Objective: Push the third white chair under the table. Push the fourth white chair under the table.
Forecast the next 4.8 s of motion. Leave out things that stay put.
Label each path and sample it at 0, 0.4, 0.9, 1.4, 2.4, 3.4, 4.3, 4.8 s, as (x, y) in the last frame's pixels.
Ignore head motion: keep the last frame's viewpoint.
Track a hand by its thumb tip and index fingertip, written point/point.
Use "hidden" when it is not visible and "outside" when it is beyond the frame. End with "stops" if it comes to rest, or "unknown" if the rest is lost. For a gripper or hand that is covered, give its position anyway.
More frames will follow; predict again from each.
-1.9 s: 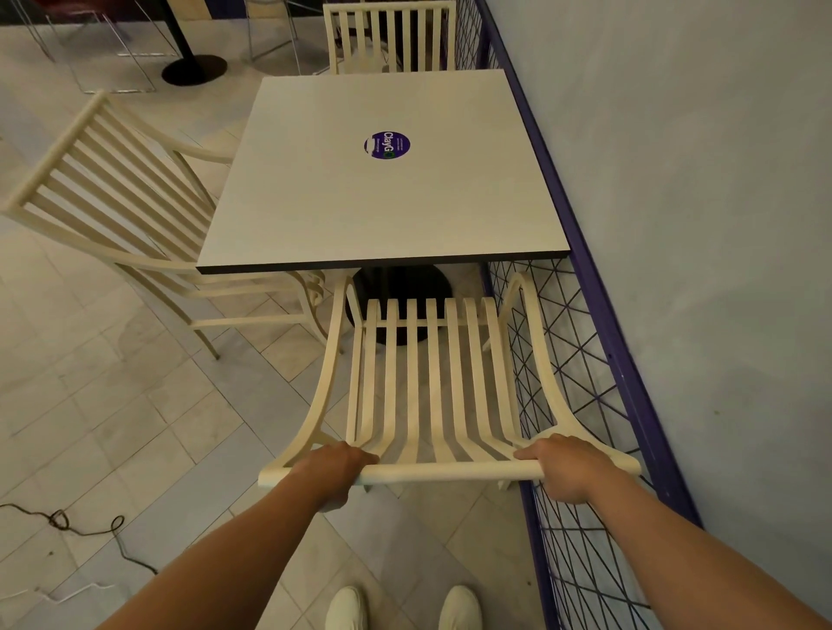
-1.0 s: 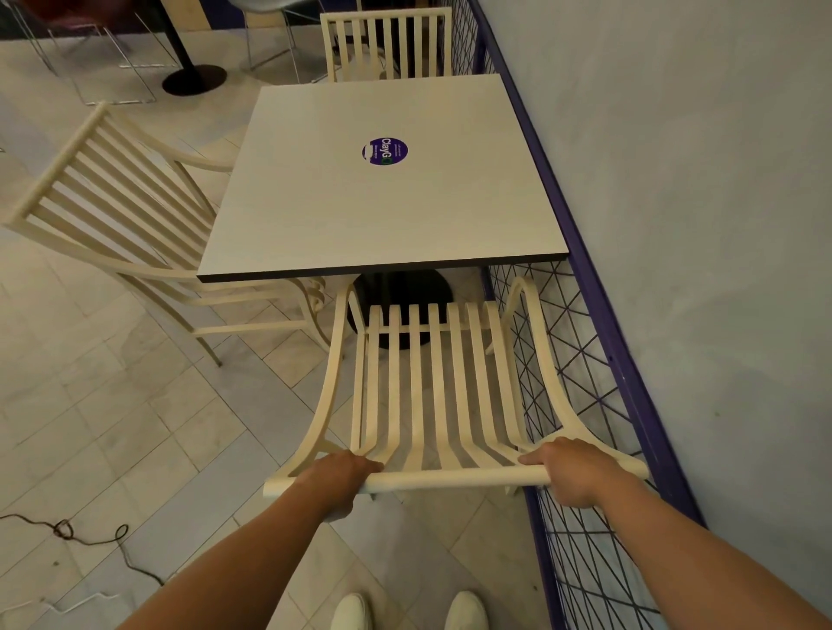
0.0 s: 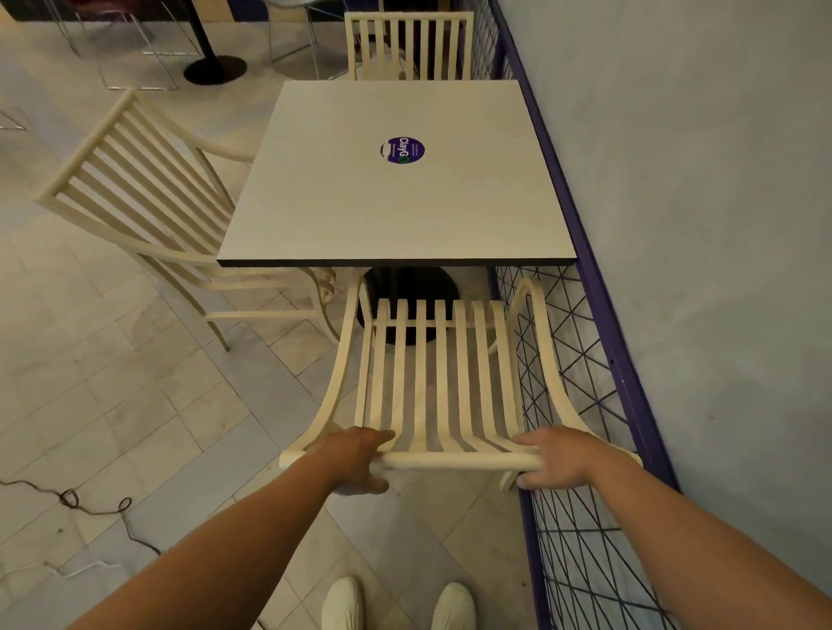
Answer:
white slatted armchair: (446, 390) (172, 177) stops
white slatted armchair: (182, 218) (182, 218) (182, 218) (182, 218) (182, 218) (201, 191) (211, 193) (222, 196)
left hand: (388, 483)/(394, 427) (293, 480)/(290, 430) (33, 483)/(52, 438) outside outside (112, 121)/(136, 127) (133, 117)/(142, 137) (146, 118)/(155, 138)
right hand: (518, 484)/(511, 435) (338, 460)/(349, 416) (69, 458)/(112, 422) outside outside (74, 174)/(100, 175) (84, 192)/(114, 184) (100, 193)/(129, 186)

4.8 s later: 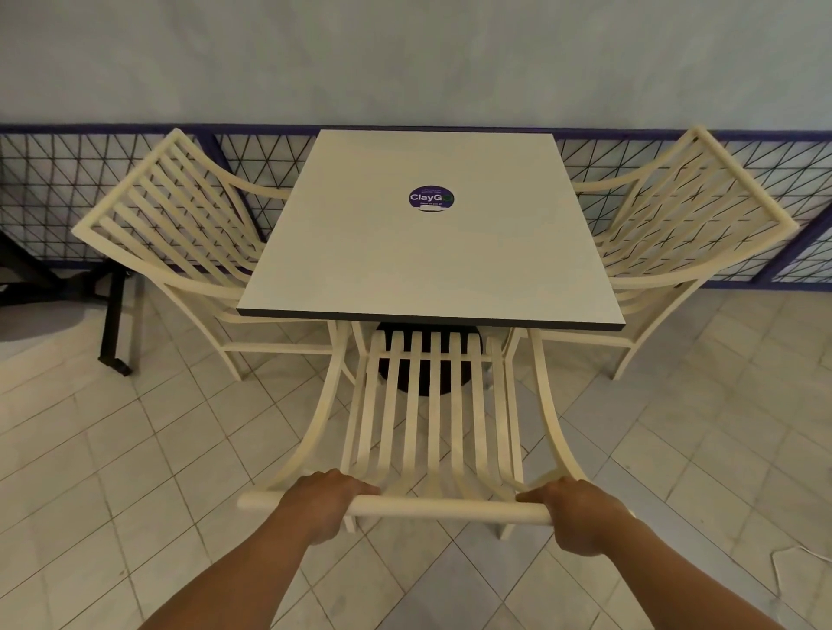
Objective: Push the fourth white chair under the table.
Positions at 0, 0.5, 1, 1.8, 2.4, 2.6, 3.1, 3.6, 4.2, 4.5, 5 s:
white slatted armchair: (426, 429) (428, 423) (427, 419) (411, 383) stops
left hand: (330, 509)/(385, 481) (337, 500)/(391, 480) (332, 495)/(381, 463) outside outside outside outside outside outside outside (93, 168)/(128, 157)
right hand: (553, 526)/(512, 494) (557, 515)/(517, 485) (551, 509)/(515, 477) outside/(339, 622) outside outside outside outside outside outside/(28, 218) (84, 183)/(126, 185)

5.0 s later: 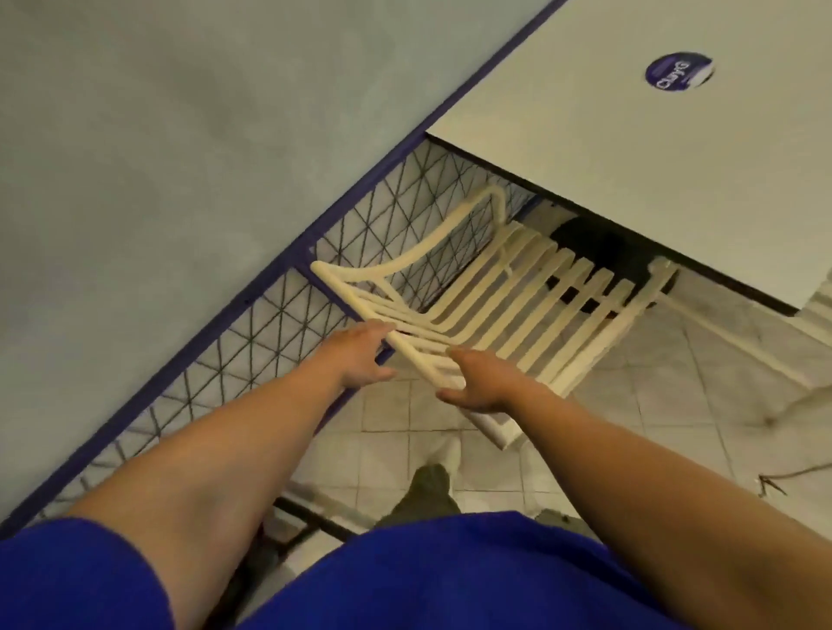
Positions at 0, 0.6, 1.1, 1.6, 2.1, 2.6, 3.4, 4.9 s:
white slatted armchair: (494, 312) (479, 313) (477, 311) (464, 289) (467, 288) (469, 287) (487, 285) (487, 285)
left hand: (397, 372)/(395, 324) (359, 325)/(405, 323) (357, 315)/(400, 323) (350, 285)/(392, 295) (354, 282)/(396, 285) (354, 279)/(394, 282) (378, 305)/(404, 279) (489, 504)/(445, 450)
right hand: (436, 392)/(448, 348) (437, 405)/(439, 358) (434, 401)/(431, 347) (425, 361)/(421, 316) (436, 360)/(430, 315) (433, 356)/(428, 311) (434, 322)/(457, 305) (534, 439)/(510, 388)

